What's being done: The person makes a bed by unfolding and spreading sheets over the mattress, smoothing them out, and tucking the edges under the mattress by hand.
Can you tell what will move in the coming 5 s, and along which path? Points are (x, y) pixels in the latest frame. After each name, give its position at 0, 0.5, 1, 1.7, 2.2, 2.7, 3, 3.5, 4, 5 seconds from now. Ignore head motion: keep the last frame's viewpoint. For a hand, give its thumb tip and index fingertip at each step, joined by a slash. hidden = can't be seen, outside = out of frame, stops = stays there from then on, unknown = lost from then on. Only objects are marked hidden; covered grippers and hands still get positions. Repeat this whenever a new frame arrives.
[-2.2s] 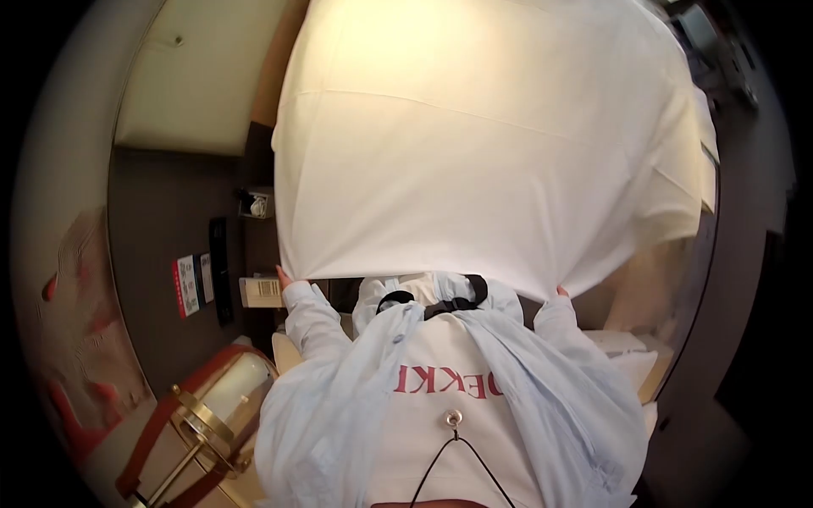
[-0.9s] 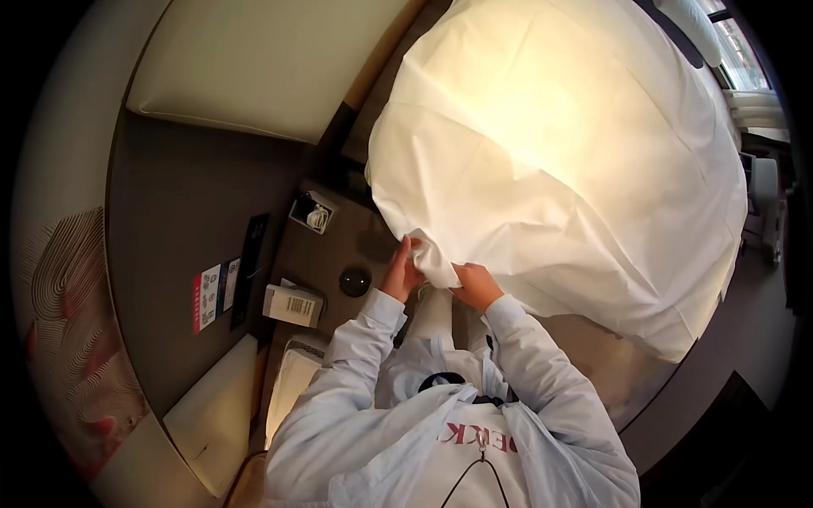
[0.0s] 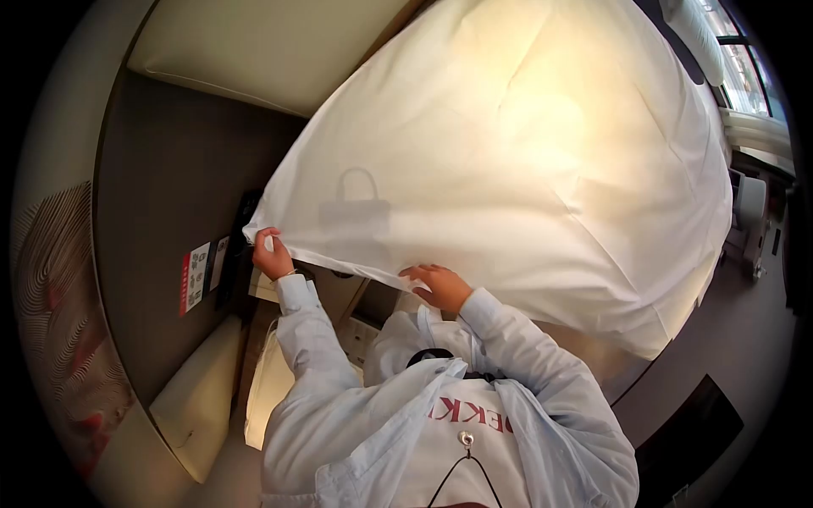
white top bed sheet: (521, 171) (539, 180) (518, 206) (510, 206) (514, 207) (512, 214) (507, 213) (503, 207) (550, 183) (601, 233)
left hand: (275, 234)/(273, 231) (361, 158)/(360, 167) (361, 139)/(363, 143) (318, 154)/(329, 171) (333, 170)/(340, 171) (375, 130)/(374, 151) (346, 112)/(344, 116) (321, 127)/(318, 126) (317, 167)/(320, 167) (569, 291)/(555, 295)
right hand: (416, 287)/(409, 276) (485, 247)/(482, 243) (531, 247)/(512, 248) (535, 276)/(529, 285) (513, 266)/(507, 279) (543, 267)/(531, 265) (549, 272)/(542, 272) (543, 295)/(536, 297) (516, 305)/(510, 310) (611, 322)/(603, 321)

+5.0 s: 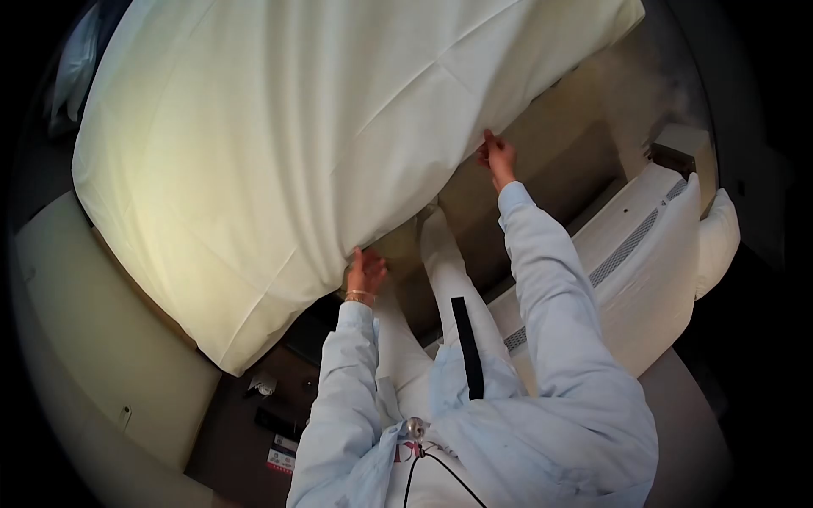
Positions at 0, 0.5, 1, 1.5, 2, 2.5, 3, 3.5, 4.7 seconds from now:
white top bed sheet: (311, 140) (298, 162) (310, 167) (330, 114) outside outside outside outside (451, 29)
left hand: (359, 248)/(374, 253) (365, 231)/(381, 230) (401, 231)/(412, 246) (426, 252)/(435, 263) (570, 77)/(573, 99) (569, 74)/(574, 87) (590, 99)/(593, 108) (570, 100)/(571, 109) (509, 100)/(521, 114)
right hand: (487, 131)/(482, 141) (502, 145)/(506, 155) (571, 165)/(574, 179) (538, 165)/(535, 168) (630, 47)/(623, 53) (633, 34)/(636, 45) (631, 57)/(631, 55) (641, 27)/(640, 26) (594, 88)/(584, 84)

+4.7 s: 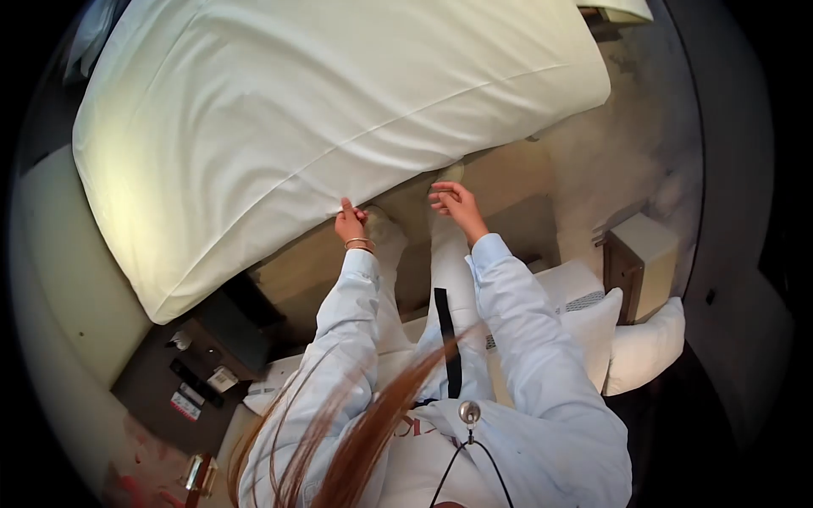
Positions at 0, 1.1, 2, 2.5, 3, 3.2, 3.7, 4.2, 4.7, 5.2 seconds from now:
white top bed sheet: (318, 114) (273, 49) (273, 49) (134, 271) (126, 298) (117, 309) (114, 302) (113, 310) (117, 311) (129, 290)
white bottom bed sheet: hidden hidden hidden hidden hidden (141, 330) (141, 330) (149, 313) (137, 330) hidden
left hand: (341, 198)/(353, 212) (234, 347)/(234, 344) (181, 350)/(183, 345) (157, 323)/(165, 322) (157, 332)/(160, 332) (148, 341)/(146, 339) (148, 342)/(144, 339) (165, 322)/(166, 326) (160, 341)/(156, 338) (156, 326)/(157, 328)
right hand: (444, 197)/(437, 188) (220, 386)/(223, 379) (148, 309)/(150, 305) (172, 346)/(175, 345) (158, 329)/(161, 327) (150, 337)/(155, 336) (144, 328)/(148, 328) (144, 337)/(148, 335) (145, 342)/(146, 340) (178, 330)/(180, 326)

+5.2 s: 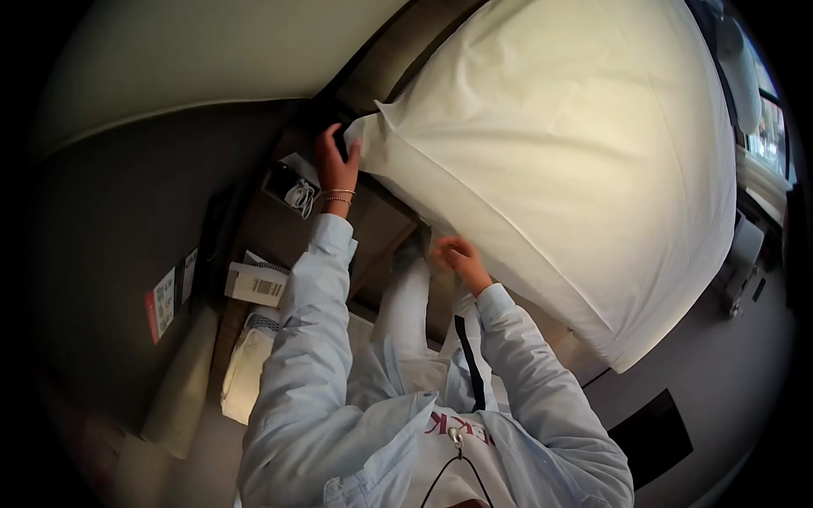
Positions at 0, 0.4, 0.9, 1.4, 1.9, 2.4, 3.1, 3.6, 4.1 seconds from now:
white top bed sheet: (565, 159) (581, 175) (655, 226) stops
left hand: (365, 141)/(349, 136) (384, 134)/(383, 144) (515, 134)/(510, 109) (494, 242)/(499, 216) (552, 330)/(546, 317) (652, 325)/(665, 316) (649, 334)/(654, 328) (619, 388)/(618, 386) (649, 388)/(651, 388)
right hand: (447, 252)/(440, 239) (507, 259)/(496, 263) (510, 260)/(505, 265) (569, 286)/(589, 282) (556, 372)/(559, 366) (597, 369)/(600, 365) (632, 359)/(637, 360) (598, 406)/(596, 402) (629, 421)/(629, 418)

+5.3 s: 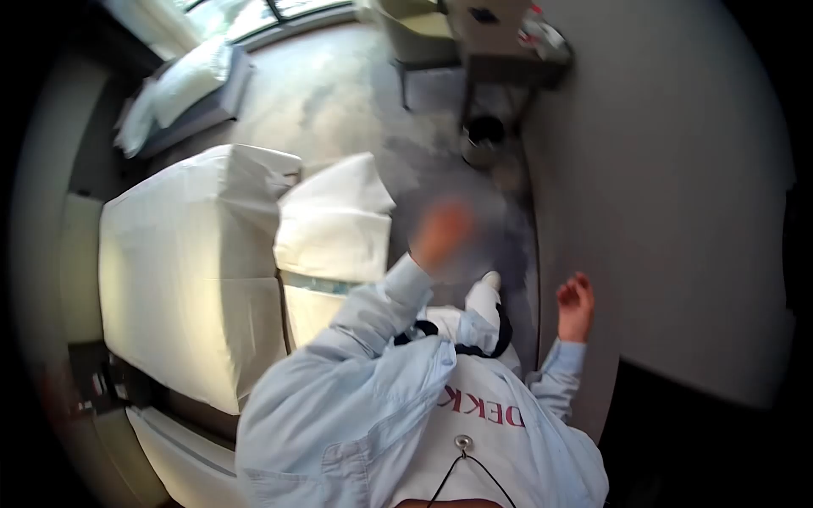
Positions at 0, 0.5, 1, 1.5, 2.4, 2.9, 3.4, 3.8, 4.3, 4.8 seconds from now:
white top bed sheet: (191, 273) (191, 273) (191, 273) (191, 273) (191, 273) (191, 273) (191, 273) (117, 232) (86, 220) (92, 220)
left hand: (472, 221)/(448, 228) (335, 119)/(329, 134) (260, 47)/(256, 54) (199, 78)/(199, 81) (123, 143)/(122, 146) (106, 177)/(106, 178) (115, 196)/(115, 196) (123, 190)/(124, 190) (101, 191)/(105, 191) (110, 199)/(118, 200)
right hand: (579, 285)/(579, 275) (474, 27)/(470, 25) (300, 14)/(297, 16) (225, 43)/(225, 46) (139, 106)/(139, 108) (107, 146)/(107, 148) (105, 177)/(107, 179) (114, 206)/(112, 208) (88, 203)/(91, 202) (90, 228)/(92, 229)

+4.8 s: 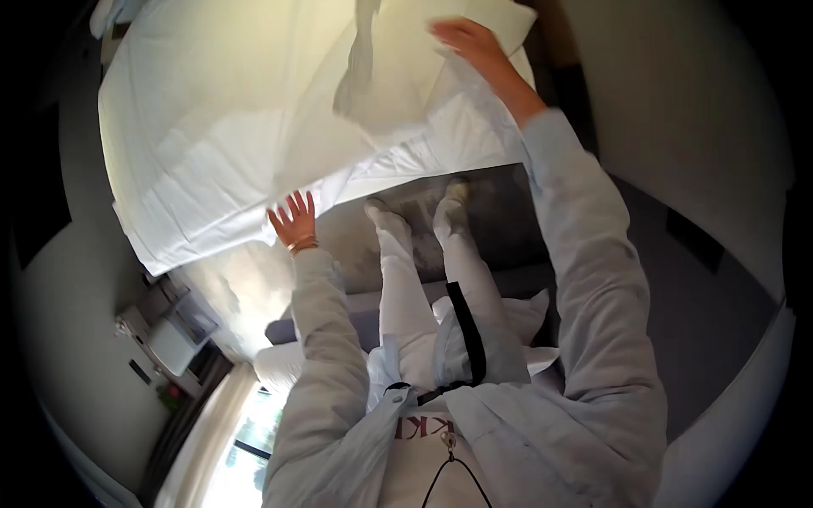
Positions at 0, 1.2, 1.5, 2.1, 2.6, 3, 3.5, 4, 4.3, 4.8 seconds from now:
white top bed sheet: (267, 108) (257, 170) (245, 170) (251, 176) (249, 187) (229, 179) (204, 201) (212, 198) (207, 204) (206, 205)
white bottom bed sheet: (464, 133) (464, 133) (464, 133) (464, 133) (464, 133) (464, 133) (464, 133) (383, 162) (350, 183) (325, 188)
left hand: (268, 209)/(281, 203) (295, 214)/(311, 214) (290, 228)/(293, 233) (333, 209)/(341, 202) (256, 226)/(251, 226) (238, 195)/(238, 191) (223, 209)/(224, 207) (255, 220)/(260, 222) (233, 227)/(236, 225) (231, 244)/(231, 238)
right hand: (442, 31)/(435, 28) (344, 179)/(344, 183) (342, 176)/(339, 196) (341, 181)/(341, 189) (343, 187)/(343, 199) (316, 187)/(321, 193) (296, 193)/(306, 206) (291, 212)/(297, 216) (245, 224)/(252, 234) (233, 231)/(233, 234)

